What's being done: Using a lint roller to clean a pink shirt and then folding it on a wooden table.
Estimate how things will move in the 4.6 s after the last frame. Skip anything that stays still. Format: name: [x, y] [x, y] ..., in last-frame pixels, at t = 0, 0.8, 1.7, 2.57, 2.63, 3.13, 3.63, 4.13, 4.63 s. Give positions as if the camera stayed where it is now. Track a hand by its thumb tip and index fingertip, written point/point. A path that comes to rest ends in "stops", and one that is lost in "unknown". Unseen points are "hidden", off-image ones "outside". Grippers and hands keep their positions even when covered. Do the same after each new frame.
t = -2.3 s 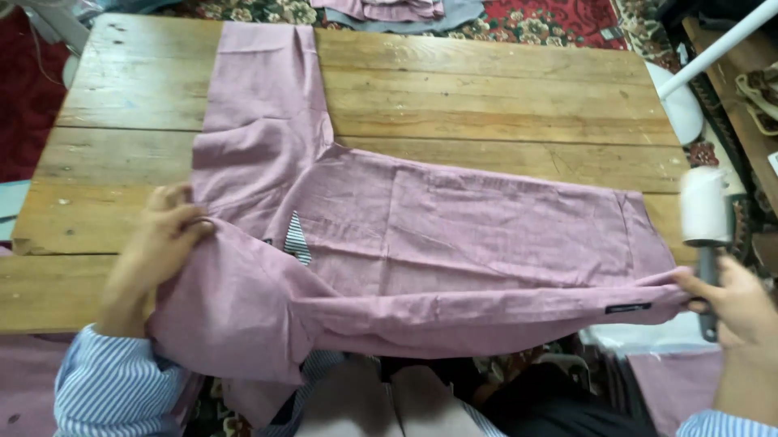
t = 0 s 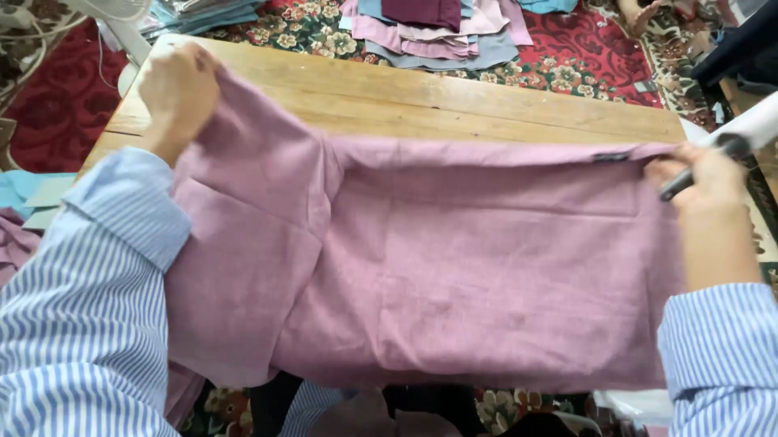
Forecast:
pink shirt: [413, 261] [402, 275] [382, 279] [385, 284] [385, 284] [387, 283] [390, 254] [393, 241] [396, 231]
lint roller with dark handle: [733, 143] [652, 187] [651, 189] [647, 191] [646, 190] [647, 192] [646, 192] [641, 174] [466, 186]
left hand: [206, 66]/[195, 58] [208, 266]/[185, 264] [125, 238]/[81, 252] [213, 341]/[227, 313] [201, 340]/[219, 319] [157, 327]/[173, 319] [217, 46]/[213, 44] [327, 167]/[334, 136] [243, 164]/[244, 137]
right hand: [677, 149]/[695, 145] [627, 222]/[630, 206] [628, 226]/[631, 207] [626, 227]/[630, 208] [625, 227]/[629, 207] [625, 227]/[629, 207] [627, 227]/[630, 208] [639, 203]/[652, 210] [482, 211]/[499, 198]

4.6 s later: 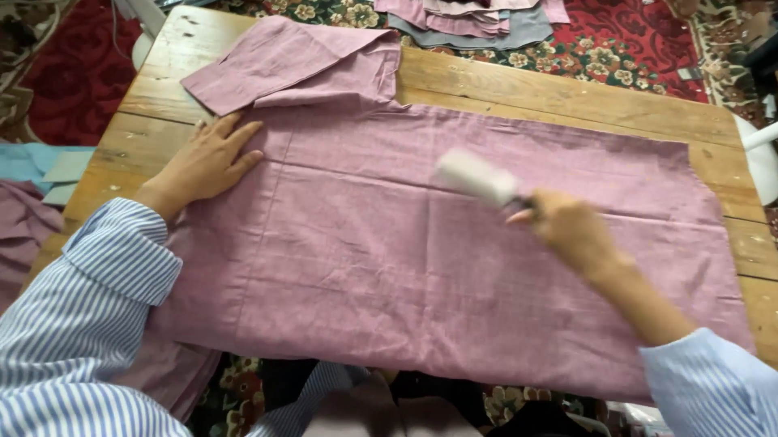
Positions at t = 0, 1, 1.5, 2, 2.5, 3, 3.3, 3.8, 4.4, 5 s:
lint roller with dark handle: [496, 189] [460, 159] [329, 239] [268, 220] [250, 232] [338, 180] [388, 151] [445, 272] [497, 294] [510, 189]
left hand: [262, 155]/[263, 125] [230, 158]/[233, 127] [209, 165]/[226, 125] [204, 146]/[224, 120] [188, 112]/[219, 110] [242, 171]/[246, 132] [244, 176]/[245, 137] [234, 179]/[238, 133] [230, 177]/[237, 133] [225, 175]/[233, 132]
right hand: [512, 218]/[532, 204] [483, 183]/[489, 172] [386, 237]/[360, 219] [336, 230]/[299, 209] [316, 239]/[277, 215] [396, 211]/[360, 186] [436, 181]/[410, 158] [503, 271]/[459, 258] [560, 288]/[507, 277] [561, 204]/[530, 189]

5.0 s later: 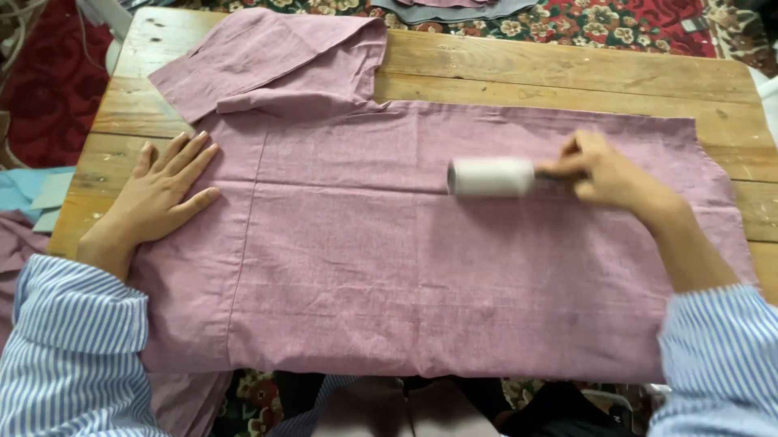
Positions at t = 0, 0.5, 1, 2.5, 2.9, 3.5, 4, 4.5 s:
lint roller with dark handle: [515, 176] [561, 150] [628, 289] [716, 278] [707, 181] [701, 172] [599, 252] [678, 232]
left hand: [215, 194]/[217, 147] [209, 195]/[212, 147] [204, 195]/[207, 148] [200, 190]/[205, 148] [200, 189]/[205, 149] [204, 190]/[207, 147] [203, 189]/[207, 146] [252, 247]/[234, 197]
right hand: [571, 187]/[537, 174] [601, 167]/[590, 160] [673, 289]/[650, 278] [775, 300]/[738, 274] [741, 239]/[733, 207] [688, 219]/[703, 200] [630, 312]/[620, 276] [671, 283]/[686, 302]

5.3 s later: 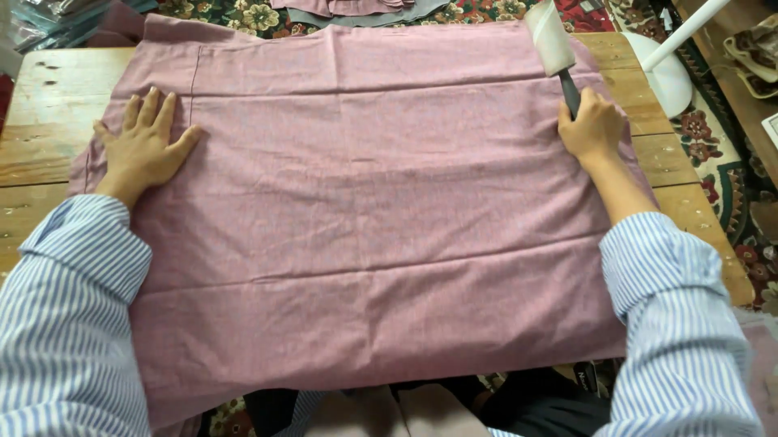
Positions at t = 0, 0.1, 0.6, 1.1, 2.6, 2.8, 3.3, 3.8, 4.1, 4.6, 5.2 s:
lint roller with dark handle: [558, 61] [553, 49] [556, 142] [447, 187] [423, 310] [515, 268] [469, 285] [538, 260] [528, 272] [421, 328] [442, 252]
left hand: [200, 126]/[171, 92] [197, 115]/[168, 84] [133, 210]/[100, 177] [126, 196]/[87, 174] [88, 202]/[64, 159] [86, 205]/[61, 163] [108, 215]/[92, 174] [110, 242]/[112, 193] [100, 226]/[88, 183] [104, 288]/[127, 228] [93, 302]/[126, 230]
right hand: [562, 102]/[579, 108] [559, 88]/[576, 91] [566, 182]/[578, 163] [484, 226]/[489, 213] [487, 349]/[458, 322] [564, 337]/[537, 295] [531, 344]/[501, 304] [565, 331]/[549, 288] [576, 355]/[551, 300] [508, 378]/[458, 342] [498, 312]/[468, 273]

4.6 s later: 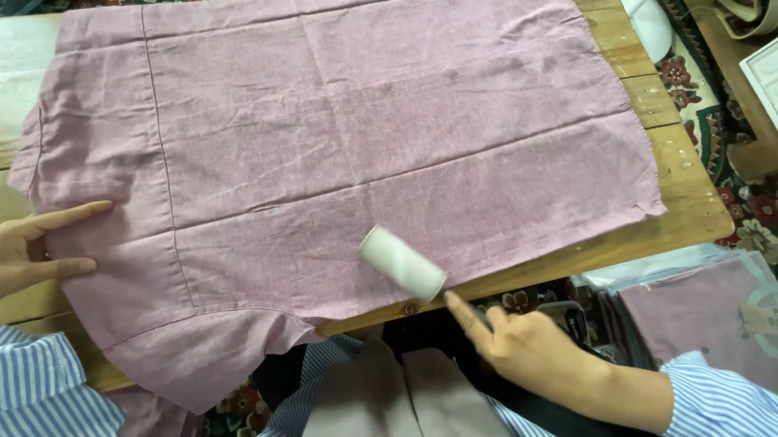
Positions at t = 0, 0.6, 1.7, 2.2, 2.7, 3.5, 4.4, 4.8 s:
lint roller with dark handle: [423, 279] [439, 202] [612, 198] [563, 201] [352, 267] [150, 189] [308, 239] [275, 157]
left hand: [93, 267]/[108, 204] [84, 283]/[107, 207] [96, 249]/[97, 190] [92, 245]/[88, 183] [84, 206]/[52, 157] [65, 197]/[65, 167] [117, 264]/[127, 218] [93, 271]/[112, 208]
right hand: [512, 318]/[461, 288] [499, 256]/[467, 220] [593, 264]/[606, 216] [591, 279]/[586, 228] [430, 284]/[382, 265] [216, 199]/[178, 188] [372, 215]/[320, 215] [350, 179]/[303, 161]

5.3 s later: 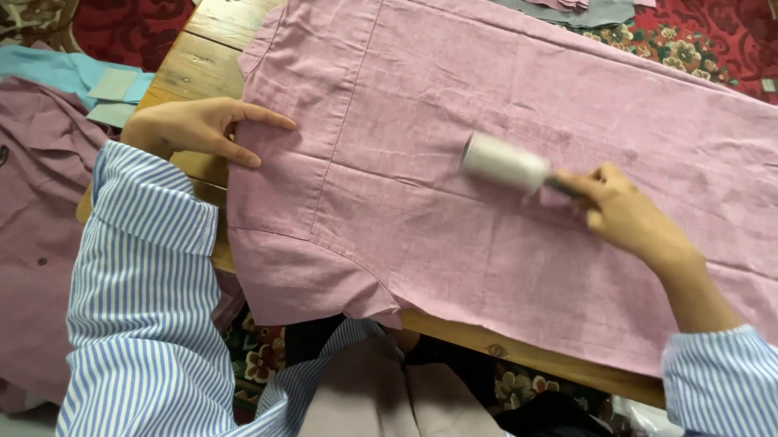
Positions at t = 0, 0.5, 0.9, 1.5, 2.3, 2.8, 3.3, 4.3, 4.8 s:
lint roller with dark handle: [529, 172] [509, 213] [520, 310] [595, 306] [569, 303] [582, 330] [681, 312] [534, 302] [615, 315]
left hand: [258, 170]/[295, 129] [258, 167]/[296, 128] [256, 166]/[291, 125] [249, 166]/[283, 128] [241, 168]/[275, 124] [228, 159]/[260, 117] [237, 160]/[265, 117] [240, 161]/[265, 116] [250, 158]/[267, 124]
right hand: [577, 212]/[549, 179] [583, 243]/[529, 209] [601, 297]/[535, 281] [679, 308]/[609, 292] [609, 370]/[600, 325] [600, 409]/[614, 363] [654, 374]/[676, 337] [581, 373]/[564, 333] [619, 393]/[628, 346]

